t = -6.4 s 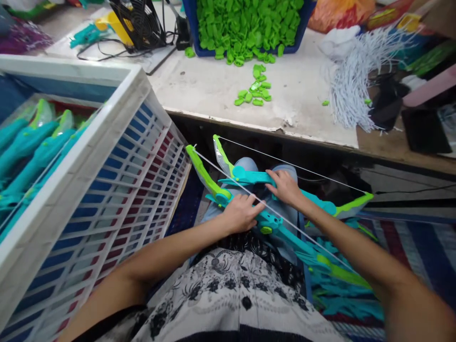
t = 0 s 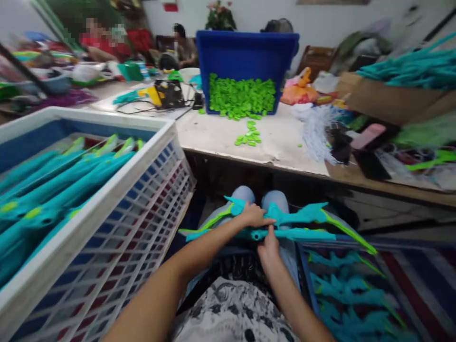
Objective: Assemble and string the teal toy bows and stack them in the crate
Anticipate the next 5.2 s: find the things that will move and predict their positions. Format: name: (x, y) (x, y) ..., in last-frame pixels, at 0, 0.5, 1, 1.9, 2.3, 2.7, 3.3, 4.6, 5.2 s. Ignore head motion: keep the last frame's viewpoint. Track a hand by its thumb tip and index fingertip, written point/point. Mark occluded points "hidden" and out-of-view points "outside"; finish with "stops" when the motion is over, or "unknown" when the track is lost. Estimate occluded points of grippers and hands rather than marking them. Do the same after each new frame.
teal toy bow with green tips: (276, 215) (266, 197) (269, 198) (271, 195) (271, 195) (273, 197) (266, 203) stops
small green plastic cap: hidden hidden (256, 133) (274, 195) (273, 196) (272, 202) hidden hidden hidden
small green plastic cap: hidden hidden hidden hidden hidden hidden (251, 140) (267, 200) (268, 203)
left hand: (275, 220)/(264, 215) (266, 203)/(257, 197) (265, 206)/(259, 197) (268, 188)/(267, 190) (274, 190)/(268, 193) (277, 197)/(271, 192) (265, 214)/(271, 199) (270, 194)/(268, 198) (271, 198)/(268, 197)

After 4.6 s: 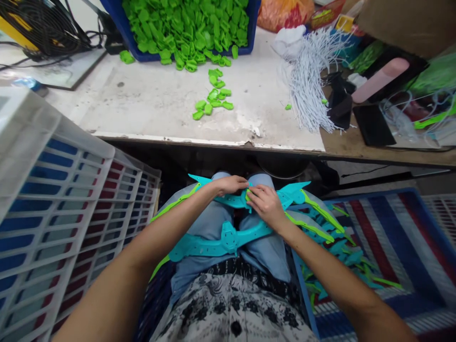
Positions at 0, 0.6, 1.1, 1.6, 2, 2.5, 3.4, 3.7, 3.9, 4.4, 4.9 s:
teal toy bow with green tips: (229, 239) (229, 239) (231, 238) (247, 230) (249, 232) (248, 231) (250, 237) (251, 235) (252, 233) (251, 240) (250, 237)
small green plastic cap: hidden hidden (225, 103) (273, 124) (269, 153) (249, 237) (247, 235) stops
small green plastic cap: hidden hidden hidden hidden hidden hidden hidden (207, 109) (214, 114) (257, 245) (251, 247)
left hand: (251, 186)/(249, 189) (253, 190)/(249, 186) (237, 235)/(233, 217) (246, 239)/(242, 223) (248, 229)/(246, 229) (253, 227)/(243, 232) (251, 237)/(247, 223) (247, 250)/(250, 223) (247, 245)/(251, 223) (256, 233)/(250, 238) (256, 244)/(246, 237)
right hand: (248, 201)/(245, 195) (247, 201)/(250, 185) (228, 105)/(228, 103) (274, 122)/(278, 122) (267, 161)/(266, 153) (252, 242)/(246, 236) (234, 165)/(231, 163) (205, 111)/(203, 110) (213, 118)/(211, 114) (262, 252)/(255, 240) (252, 250)/(252, 237)

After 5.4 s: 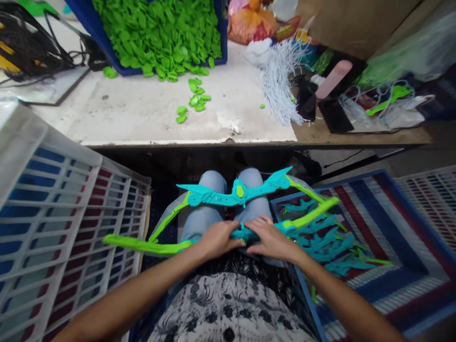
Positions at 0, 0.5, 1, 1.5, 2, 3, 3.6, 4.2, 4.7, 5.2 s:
teal toy bow with green tips: (243, 233) (228, 229) (219, 223) (221, 227) (223, 221) (223, 221) (229, 221) (223, 223) (223, 225) (222, 232)
white bowstring: hidden hidden hidden (296, 178) (294, 170) (284, 182) (282, 183) (262, 211) (238, 245) (238, 245)
white bowstring: hidden hidden hidden (310, 180) (317, 176) (304, 180) (301, 180) (298, 190) (306, 189) (318, 198)
left hand: (242, 241)/(240, 229) (234, 238)/(241, 207) (231, 227)/(229, 204) (255, 227)/(255, 212) (316, 236)/(310, 239) (311, 235)/(308, 237) (317, 236)/(315, 237) unknown
right hand: (246, 242)/(242, 224) (271, 113)/(280, 107) (282, 124)/(290, 122) (331, 231)/(329, 232) (322, 229)/(319, 231) (328, 234)/(323, 236) (326, 234)/(316, 229) (328, 241)/(324, 255) (342, 240)/(336, 247) (334, 215)/(328, 212)

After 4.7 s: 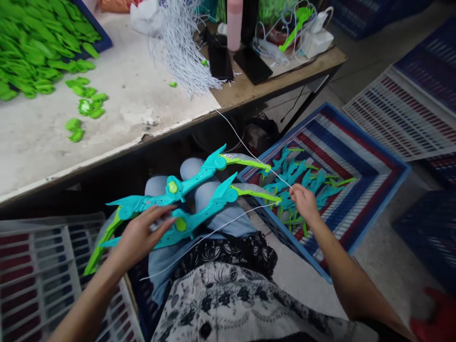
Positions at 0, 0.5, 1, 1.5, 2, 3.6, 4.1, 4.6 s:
teal toy bow with green tips: (173, 190) (173, 190) (173, 190) (172, 188) (172, 187) (182, 182) (182, 181) (166, 189)
white bowstring: (251, 154) (261, 158) (263, 161) (265, 167) (238, 175) (108, 222) (117, 217) (114, 219)
left hand: (176, 223)/(180, 210) (233, 194)/(234, 197) (262, 178)/(264, 177) (269, 173)/(268, 176) (210, 181)/(210, 186) outside outside/(14, 234) outside
right hand: (291, 186)/(290, 194) (276, 168)/(274, 167) (271, 168)/(268, 169) (269, 170)/(266, 170) (266, 172)/(271, 155) (157, 190)/(154, 188) (158, 190)/(154, 187) (162, 192)/(155, 189)

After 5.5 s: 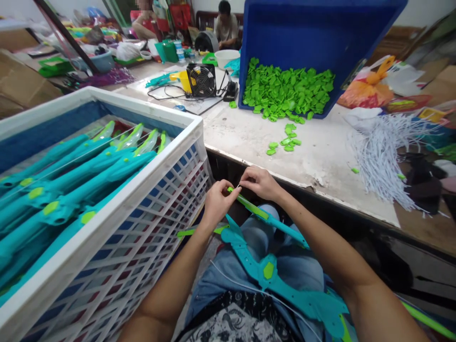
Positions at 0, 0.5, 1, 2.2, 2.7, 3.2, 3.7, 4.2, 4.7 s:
teal toy bow with green tips: (268, 274) (268, 274) (268, 274) (268, 274) (268, 274) (276, 288) (283, 313) (286, 318) (286, 317)
white bowstring: (262, 294) (262, 294) (262, 294) (262, 294) (262, 294) (252, 281) (244, 293) (248, 293) (248, 291)
white bowstring: (299, 228) (353, 245) (331, 255) (334, 278) (280, 247) (280, 254) stops
left hand: (240, 189)/(235, 190) (247, 171)/(248, 174) (247, 173)/(242, 175) (249, 184)/(249, 185) (201, 253)/(200, 262) (219, 257)/(214, 266) (204, 223)/(202, 224) (206, 214)/(207, 216) (206, 214)/(208, 216)
right hand: (242, 180)/(244, 183) (242, 187)/(241, 190) (247, 175)/(244, 175) (253, 183)/(248, 184) (234, 213)/(230, 211) (209, 234)/(205, 219) (226, 237)/(223, 223) stops

